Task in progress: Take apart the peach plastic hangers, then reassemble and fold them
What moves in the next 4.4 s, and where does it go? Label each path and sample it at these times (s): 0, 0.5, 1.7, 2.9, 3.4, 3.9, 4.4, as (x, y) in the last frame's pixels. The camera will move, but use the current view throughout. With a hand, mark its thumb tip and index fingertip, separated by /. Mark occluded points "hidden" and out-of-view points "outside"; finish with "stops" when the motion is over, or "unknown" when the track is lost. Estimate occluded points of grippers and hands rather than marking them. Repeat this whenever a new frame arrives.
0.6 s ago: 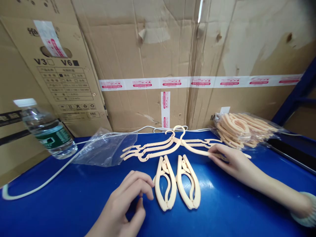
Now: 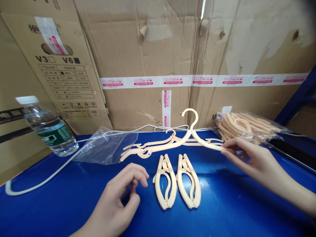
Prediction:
peach plastic folding hanger: (191, 134) (191, 132) (179, 168) (180, 169) (186, 212) (181, 214) (180, 199)
left hand: (135, 192)/(144, 191) (140, 176)/(138, 160) (150, 181)/(150, 169) (149, 176)/(146, 162) (156, 182)/(152, 165) (159, 188)/(153, 166) (165, 221)/(169, 179)
right hand: (222, 151)/(223, 151) (223, 154)/(224, 153) (236, 171)/(214, 163) (220, 158)/(208, 153) (210, 166)/(209, 156) (213, 224)/(188, 194) (222, 236)/(196, 185)

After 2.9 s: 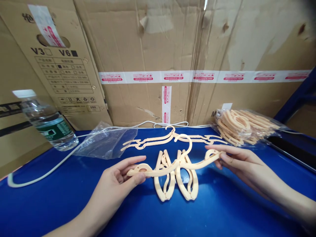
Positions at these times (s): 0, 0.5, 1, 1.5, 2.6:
peach plastic folding hanger: (179, 164) (183, 205) (179, 206) (178, 192) (186, 198)
left hand: (148, 170)/(145, 157) (155, 175)/(151, 159) (158, 180)/(152, 160) (163, 211)/(168, 173) (167, 222)/(177, 186)
right hand: (218, 154)/(206, 148) (208, 161)/(207, 151) (209, 214)/(186, 187) (217, 226)/(194, 178) outside/(188, 184)

